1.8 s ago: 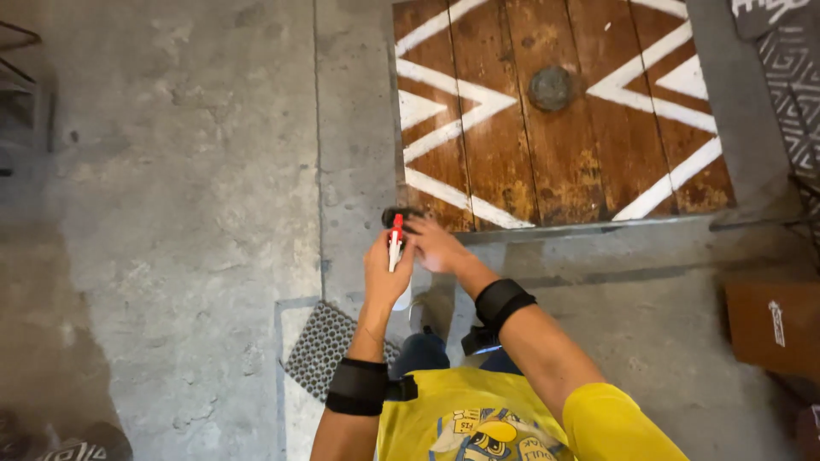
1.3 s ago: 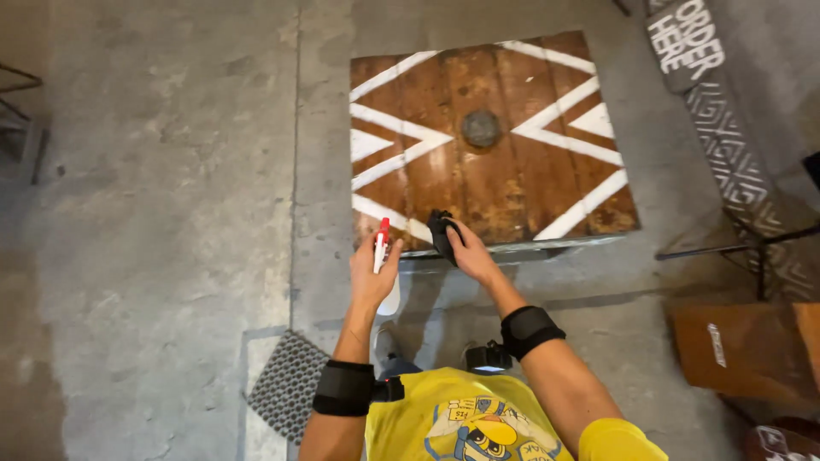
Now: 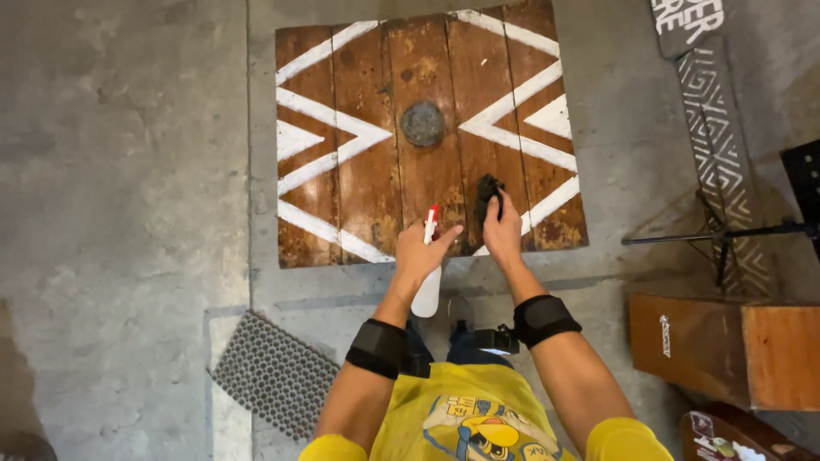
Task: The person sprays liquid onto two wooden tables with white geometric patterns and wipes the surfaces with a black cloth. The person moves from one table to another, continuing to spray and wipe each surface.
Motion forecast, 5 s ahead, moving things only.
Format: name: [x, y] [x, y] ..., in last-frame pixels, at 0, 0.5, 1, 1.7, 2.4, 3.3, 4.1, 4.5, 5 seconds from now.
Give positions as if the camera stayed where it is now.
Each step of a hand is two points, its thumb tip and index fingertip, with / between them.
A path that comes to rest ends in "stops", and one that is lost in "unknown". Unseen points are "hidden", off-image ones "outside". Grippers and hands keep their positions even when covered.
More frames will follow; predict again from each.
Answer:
white spray bottle with red nozzle: [429, 243] [418, 252] [372, 245] [327, 219] [350, 216] [407, 199] [394, 206] [395, 206] [378, 216]
black cloth: [487, 199] [491, 179] [465, 168] [380, 155] [381, 148] [450, 141] [464, 106] [453, 128] [413, 159]
left hand: [460, 229]/[436, 240] [447, 234]/[424, 236] [401, 229]/[382, 236] [354, 203]/[340, 201] [380, 200]/[365, 203] [436, 181]/[417, 179] [420, 185]/[404, 192] [422, 186]/[405, 190] [406, 198]/[390, 196]
right hand: [495, 198]/[498, 187] [489, 184]/[491, 172] [434, 192]/[445, 165] [372, 182]/[379, 145] [381, 174]/[379, 143] [460, 158]/[455, 132] [453, 124]/[452, 100] [454, 153]/[439, 134] [414, 181]/[400, 160]

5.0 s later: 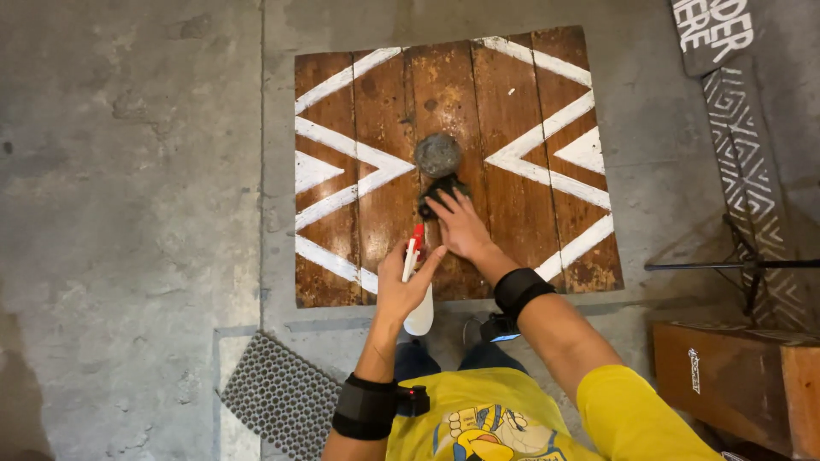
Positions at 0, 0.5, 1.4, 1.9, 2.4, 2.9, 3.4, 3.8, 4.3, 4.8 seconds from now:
white spray bottle with red nozzle: [411, 269] [385, 271] [386, 271] [367, 272] [368, 258] [380, 272] [343, 294] [328, 310] [367, 310] [371, 316]
black cloth: [442, 196] [412, 190] [500, 197] [427, 206] [455, 209] [514, 212] [439, 233] [398, 264] [486, 248] [516, 269]
left hand: [442, 251]/[423, 246] [414, 253]/[397, 257] [416, 254]/[398, 253] [391, 259]/[380, 250] [391, 240]/[379, 232] [402, 251]/[388, 242] [366, 275]/[353, 271] [348, 293]/[339, 287] [390, 298]/[381, 287] [394, 302]/[386, 293]
right hand: [442, 219]/[428, 197] [414, 214]/[399, 194] [476, 214]/[488, 190] [416, 233]/[413, 207] [447, 234]/[443, 211] [495, 236]/[507, 205] [426, 260]/[422, 232] [389, 296]/[381, 274] [467, 271]/[471, 246] [489, 284]/[498, 263]

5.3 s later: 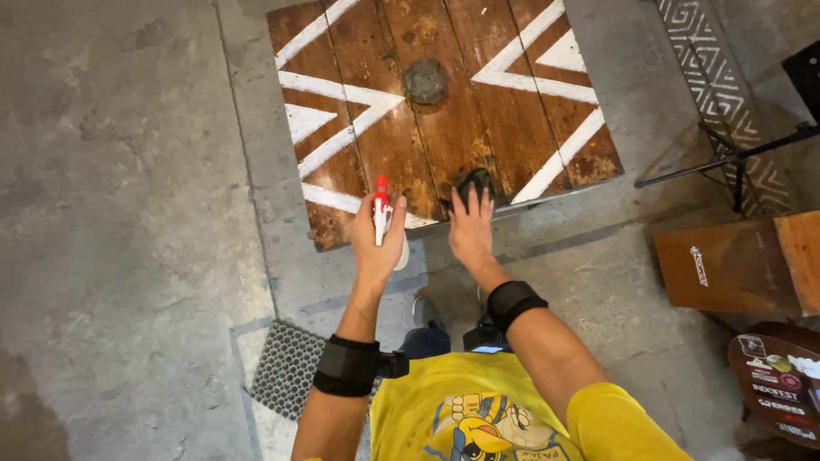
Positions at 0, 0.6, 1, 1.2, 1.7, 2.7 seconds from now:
white spray bottle with red nozzle: [381, 220] [362, 225] [373, 197] [377, 177] [387, 120] [400, 99]
black cloth: [474, 188] [415, 206] [418, 156] [411, 137] [402, 90] [432, 94]
left hand: [401, 200]/[390, 196] [383, 208]/[371, 200] [393, 177]/[381, 171] [396, 155]/[382, 149] [403, 95]/[385, 91] [415, 74]/[402, 76]
right hand: [451, 213]/[456, 187] [404, 235]/[396, 211] [418, 177]/[416, 155] [412, 154]/[407, 131] [403, 106]/[398, 85] [445, 101]/[448, 91]

